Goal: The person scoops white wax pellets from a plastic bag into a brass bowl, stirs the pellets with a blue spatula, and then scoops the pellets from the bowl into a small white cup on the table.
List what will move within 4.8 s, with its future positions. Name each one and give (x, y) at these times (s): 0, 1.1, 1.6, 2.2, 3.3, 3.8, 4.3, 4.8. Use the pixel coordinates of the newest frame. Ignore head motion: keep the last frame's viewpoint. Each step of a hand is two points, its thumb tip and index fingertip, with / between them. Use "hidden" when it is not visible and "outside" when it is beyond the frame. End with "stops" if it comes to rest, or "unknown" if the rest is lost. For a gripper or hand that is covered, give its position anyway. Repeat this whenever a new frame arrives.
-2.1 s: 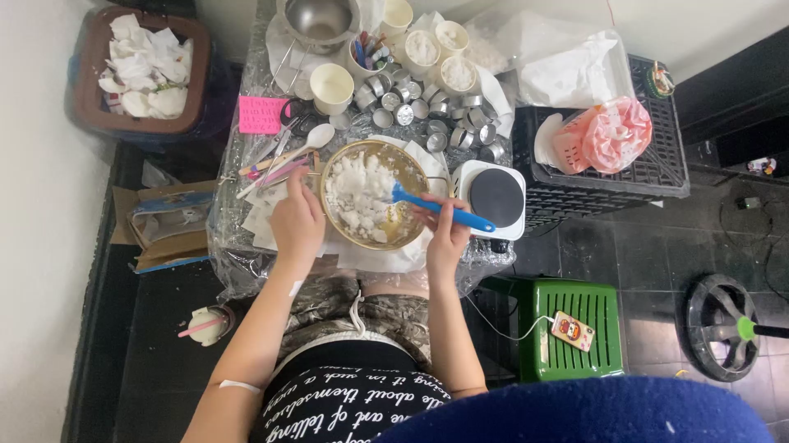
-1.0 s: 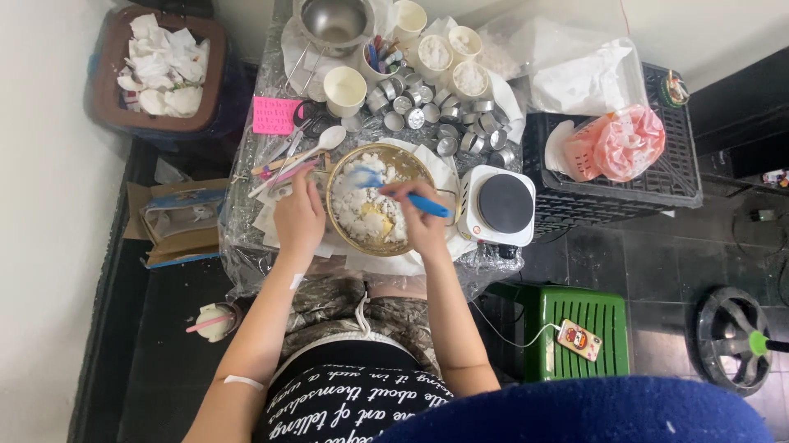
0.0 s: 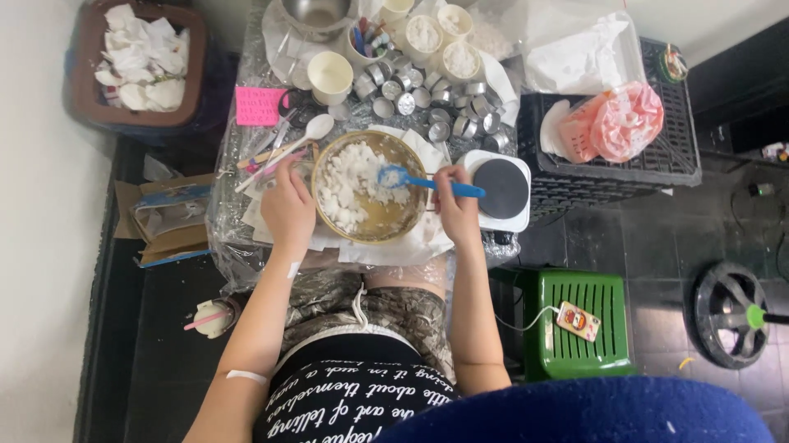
blue spatula: (429, 183) (409, 198) (365, 162) (357, 162) (353, 162) (353, 161) (347, 160) (347, 174)
left hand: (297, 174)/(295, 157) (415, 247)/(427, 211) (364, 178)/(365, 166) (352, 175)/(353, 165) (348, 175)/(349, 163) (348, 174)/(349, 162) (341, 175)/(343, 162) (345, 188)/(345, 173)
right hand: (447, 175)/(441, 177) (434, 222)/(428, 214) (460, 211)/(463, 202) (429, 217)/(429, 207) (436, 202)/(432, 197) (436, 201)/(435, 200) (446, 195)/(449, 193) (442, 194)/(429, 177)

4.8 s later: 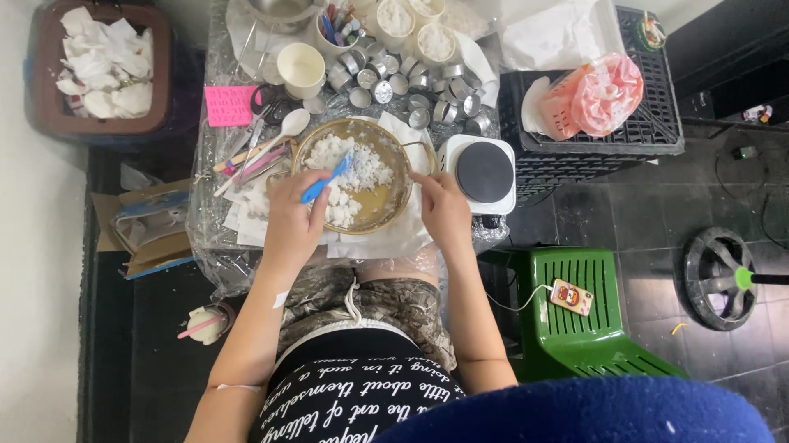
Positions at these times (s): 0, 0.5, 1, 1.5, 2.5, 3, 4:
blue spatula: (329, 177) (328, 174) (326, 176) (326, 175) (354, 189) (353, 190) (342, 185)
left hand: (328, 191)/(327, 175) (325, 190)/(324, 175) (323, 190)/(322, 175) (324, 191)/(322, 176) (391, 192)/(372, 189) (376, 179)/(371, 187) (358, 171)/(362, 165)
right hand: (428, 189)/(414, 173) (416, 194)/(408, 179) (407, 201)/(401, 187) (380, 188)/(377, 178) (415, 183)/(375, 167) (417, 185)/(374, 168) (385, 178)/(379, 165)

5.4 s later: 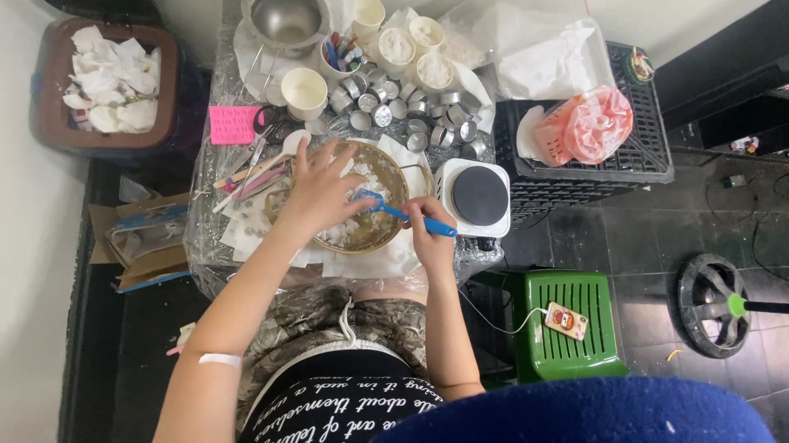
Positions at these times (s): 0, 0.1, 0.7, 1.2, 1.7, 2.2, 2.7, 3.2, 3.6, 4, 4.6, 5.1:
blue spatula: (403, 214) (411, 212) (414, 201) (394, 195) (402, 180) (345, 177) (377, 201) (385, 231) (365, 222) (387, 222) (378, 243) (378, 243)
brass bowl with handles: (353, 197) (353, 197) (353, 197) (353, 197) (345, 198) (349, 195) (360, 199) (349, 199) (357, 203) (358, 201) (376, 204) (376, 204)
left hand: (371, 205)/(360, 180) (357, 192)/(352, 172) (331, 196)/(322, 172) (271, 195)/(279, 184) (275, 189)/(275, 177) (282, 181)/(286, 169) (296, 191)/(300, 177) (284, 200)/(292, 189) (296, 213)/(296, 199) (306, 216)/(302, 202) (334, 248)/(309, 215) (412, 223)/(403, 186)
right hand: (411, 204)/(407, 207) (417, 199)/(413, 204) (419, 200)/(418, 201) (393, 207)/(395, 198) (405, 185)/(404, 184) (354, 169)/(349, 175) (390, 198)/(385, 202) (395, 236)/(389, 239) (372, 226)/(373, 227) (395, 233)/(394, 234) (387, 272)/(370, 229) (459, 208)/(408, 194)

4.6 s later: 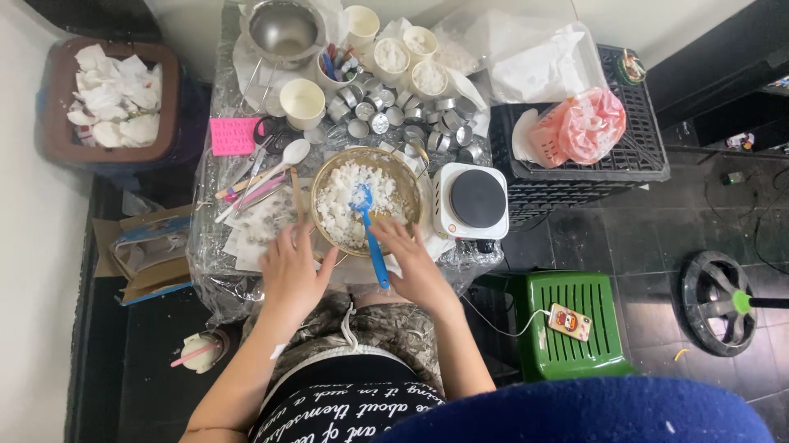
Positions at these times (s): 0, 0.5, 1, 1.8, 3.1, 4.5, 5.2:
clear zip bag of wax pellets: (469, 46) (469, 46) (469, 46) outside (284, 156) (322, 155) (346, 168)
white paper cup: (429, 79) (429, 79) (429, 79) (429, 79) (429, 79) (449, 113) (440, 158)
left hand: (335, 253)/(309, 221) (411, 226)/(401, 190) (362, 205)/(370, 171) (397, 149)/(390, 122) (226, 205)/(217, 190) (253, 193)/(248, 177) (276, 196)/(276, 179)
right hand: (388, 275)/(369, 233) (457, 209)/(406, 197) (424, 197)/(414, 175) (522, 10)/(520, 12) (343, 178)/(337, 130) (435, 133)/(456, 88) (429, 190)/(425, 132)

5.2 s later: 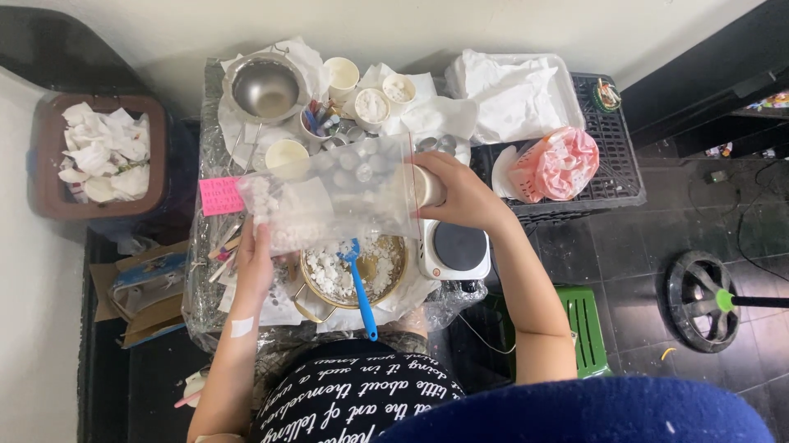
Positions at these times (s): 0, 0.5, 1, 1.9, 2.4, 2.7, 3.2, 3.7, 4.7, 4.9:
clear zip bag of wax pellets: (330, 197) (347, 196) (354, 195) (358, 189) (341, 189) (314, 187) (266, 177) (285, 169) (300, 187) (297, 186)
white paper cup: (423, 186) (409, 193) (409, 179) (424, 170) (440, 161) (440, 157) (420, 119) (420, 126) stops
left hand: (264, 226)/(263, 208) (281, 228)/(284, 212) (293, 227)/(286, 203) (282, 222)/(306, 209) (262, 224)/(286, 210) (236, 226)/(263, 210) (184, 230)/(210, 201) (204, 220)/(230, 193) (219, 227)/(250, 199) (216, 228)/(247, 199)
right hand: (414, 217)/(407, 160) (421, 224)/(399, 165) (411, 207)/(403, 155) (424, 195)/(428, 141) (452, 174)/(445, 130) (444, 187)/(449, 127) (412, 143)/(436, 104) (428, 153)/(439, 127) (448, 218)/(457, 200) (446, 217)/(456, 198)

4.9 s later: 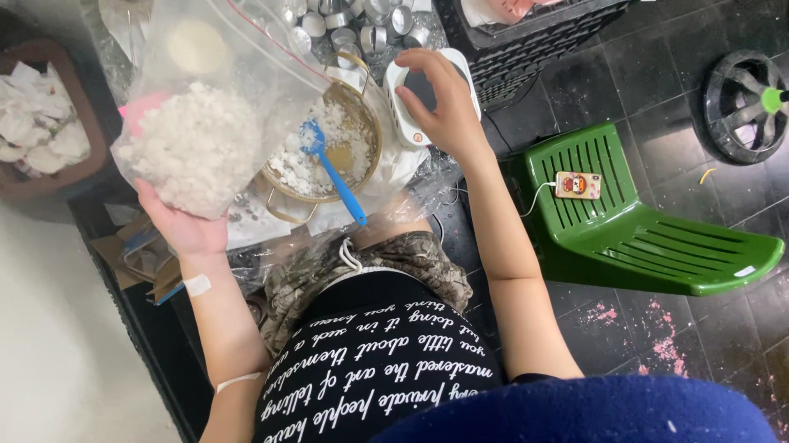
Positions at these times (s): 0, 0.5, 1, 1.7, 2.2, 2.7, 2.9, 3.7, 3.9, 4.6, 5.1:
clear zip bag of wax pellets: (213, 103) (215, 109) (201, 121) (183, 105) (194, 110) (219, 109) (231, 104) (270, 112) (273, 110) (277, 126) (284, 119)
white paper cup: outside outside outside outside outside (329, 17) (338, 34) (331, 61) (317, 64) (302, 78) (311, 53)
left hand: (135, 183)/(162, 138) (131, 191)/(157, 151) (123, 206)/(144, 168) (110, 197)/(132, 157) (118, 195)/(140, 162) (133, 176)/(154, 146) (146, 170)/(164, 139) (192, 175)/(212, 150) (191, 176)/(211, 146) (173, 207)/(220, 145) (202, 186)/(234, 143)
right hand: (398, 91)/(402, 61) (392, 62)/(392, 33) (383, 53)/(380, 33) (306, 25)/outside (291, 16)/outside (332, 60)/outside (347, 79)/outside (334, 101)/(312, 44) (335, 102)/(312, 18) (320, 121)/(285, 38) (328, 99)/(306, 15)

